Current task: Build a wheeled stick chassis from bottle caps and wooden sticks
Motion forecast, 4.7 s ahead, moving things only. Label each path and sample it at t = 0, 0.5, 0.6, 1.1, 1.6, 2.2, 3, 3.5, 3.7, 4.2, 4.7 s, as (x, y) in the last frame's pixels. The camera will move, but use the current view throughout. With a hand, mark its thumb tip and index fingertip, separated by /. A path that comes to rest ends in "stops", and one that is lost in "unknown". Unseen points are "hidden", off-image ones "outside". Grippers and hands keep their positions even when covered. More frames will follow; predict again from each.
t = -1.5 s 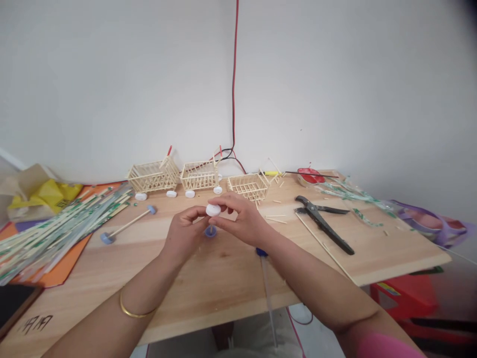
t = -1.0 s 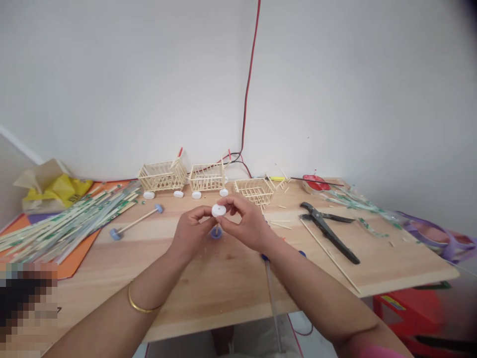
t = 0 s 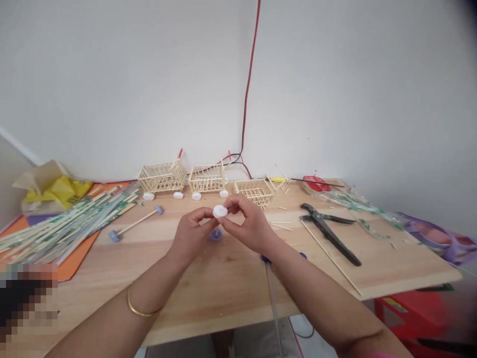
left hand: (221, 218)/(221, 219) (221, 219)/(221, 219) (221, 219)/(221, 218) (220, 219)/(221, 219) (214, 210)/(213, 205) (215, 208)/(215, 211) stops
right hand: (223, 218)/(225, 211) (223, 218)/(222, 211) (223, 218)/(220, 211) (222, 218)/(219, 212) (222, 218)/(218, 209) (221, 219)/(214, 211) (220, 220)/(213, 212) (219, 220)/(213, 212) (219, 219)/(213, 212) (219, 220)/(215, 207) (218, 219)/(216, 206)

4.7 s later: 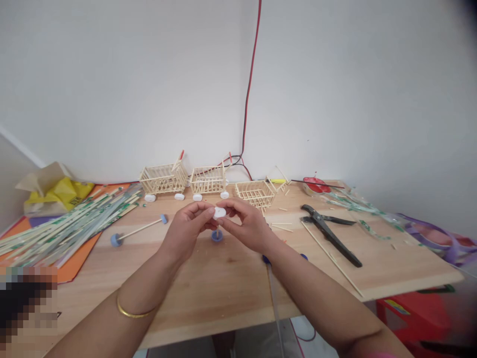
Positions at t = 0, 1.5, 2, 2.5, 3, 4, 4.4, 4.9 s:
right hand: (220, 220)/(217, 207) (220, 221)/(226, 210) (221, 220)/(223, 208) (221, 220)/(222, 210) (221, 221)/(222, 209) (221, 220)/(221, 210) (220, 224)/(222, 208) (220, 226)/(225, 199)

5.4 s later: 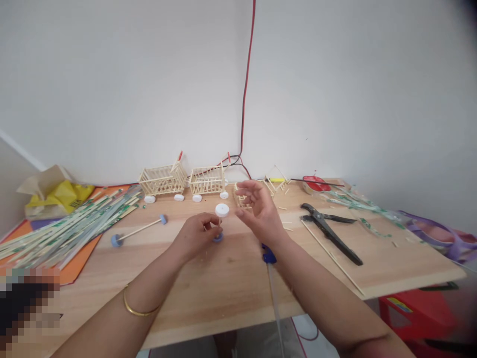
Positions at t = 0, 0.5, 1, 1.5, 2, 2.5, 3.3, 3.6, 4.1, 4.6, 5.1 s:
wooden stick axle with one white and one blue bottle cap: (220, 224) (212, 211) (202, 207) (194, 205) (203, 208) (198, 205) (198, 203) (201, 205) (181, 192) (174, 191) (199, 207)
left hand: (221, 229)/(221, 229) (217, 216)/(216, 219) (205, 208)/(207, 206) (196, 207)/(201, 205) (204, 208)/(207, 205) (200, 206)/(202, 203) (202, 204)/(203, 199) (203, 205)/(205, 201) (181, 194)/(183, 190) (176, 193)/(178, 189) (202, 208)/(205, 206)
right hand: (234, 211)/(244, 186) (247, 194)/(251, 196) (234, 206)/(234, 212) (232, 213)/(238, 228) (216, 241)/(213, 225) (224, 220)/(219, 232) (216, 232)/(212, 218) (221, 224)/(220, 229) (257, 187)/(248, 196) (245, 198)/(243, 206) (225, 221)/(223, 229)

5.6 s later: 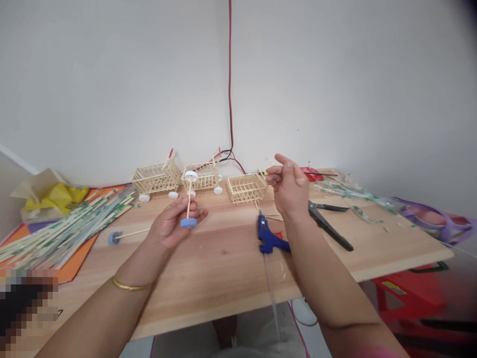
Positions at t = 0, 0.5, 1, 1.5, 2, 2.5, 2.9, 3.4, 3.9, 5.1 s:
wooden stick axle with one white and one blue bottle cap: (189, 200) (192, 203) (216, 220) (218, 220) (216, 219) (213, 216) (211, 215) (211, 213) stops
left hand: (191, 200)/(193, 200) (196, 203)/(195, 206) (216, 224)/(218, 226) (217, 225)/(219, 228) (216, 223)/(216, 227) (213, 218)/(213, 224) (211, 216)/(212, 220) (210, 216)/(210, 219) stops
right hand: (289, 161)/(276, 158) (258, 180)/(254, 193) (237, 209)/(228, 190) (232, 213)/(226, 199) (231, 213)/(225, 200) (228, 211)/(225, 200) (227, 210)/(225, 199) (226, 208)/(224, 198) (229, 211)/(225, 190) (228, 210)/(224, 199)

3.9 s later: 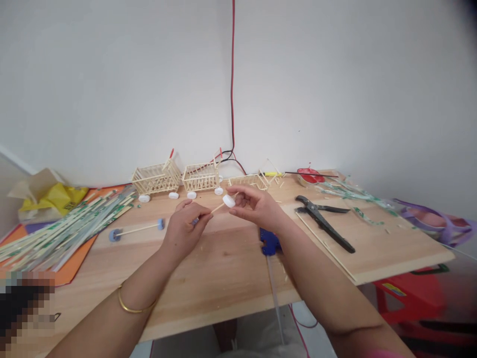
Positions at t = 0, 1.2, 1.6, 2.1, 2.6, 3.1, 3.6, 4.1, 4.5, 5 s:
wooden stick axle with one white and one blue bottle cap: (212, 212) (210, 213) (210, 213) (208, 210) (202, 206) (211, 221) (212, 224) (207, 213) (217, 222) (236, 202)
left hand: (210, 215)/(211, 219) (208, 215)/(210, 218) (208, 215)/(210, 218) (206, 212)/(208, 214) (204, 207)/(205, 209) (212, 219)/(214, 225) (211, 222)/(214, 229) (209, 213)/(212, 215) (216, 220)/(221, 226) (210, 212)/(211, 206)
right hand: (231, 213)/(227, 191) (230, 211)/(226, 200) (229, 211)/(225, 201) (230, 215)/(228, 183) (236, 196)/(239, 203) (238, 194)/(229, 190) (230, 214)/(226, 188) (225, 212)/(213, 208) (222, 218)/(212, 215) (227, 207)/(223, 205)

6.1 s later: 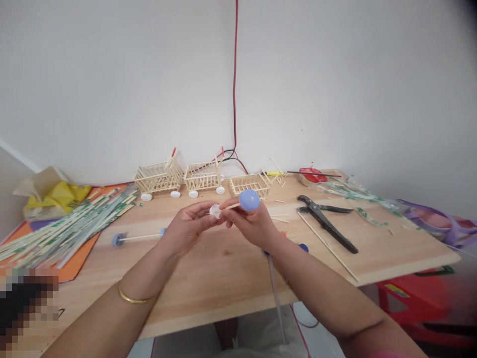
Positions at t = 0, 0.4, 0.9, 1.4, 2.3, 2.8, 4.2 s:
wooden stick axle with one white and one blue bottle cap: (232, 206) (231, 207) (235, 204) (254, 186) (245, 198) (239, 204) (220, 216)
left hand: (217, 218)/(219, 206) (216, 217)/(218, 205) (228, 235)/(234, 217) (216, 223)/(213, 234) (217, 217)/(217, 198) (219, 221)/(220, 206) (221, 221)/(220, 214)
right hand: (224, 213)/(220, 214) (223, 213)/(222, 218) (226, 209)/(222, 206) (245, 190)/(241, 187) (233, 206)/(231, 206) (228, 211)/(227, 213) (218, 223)/(227, 227)

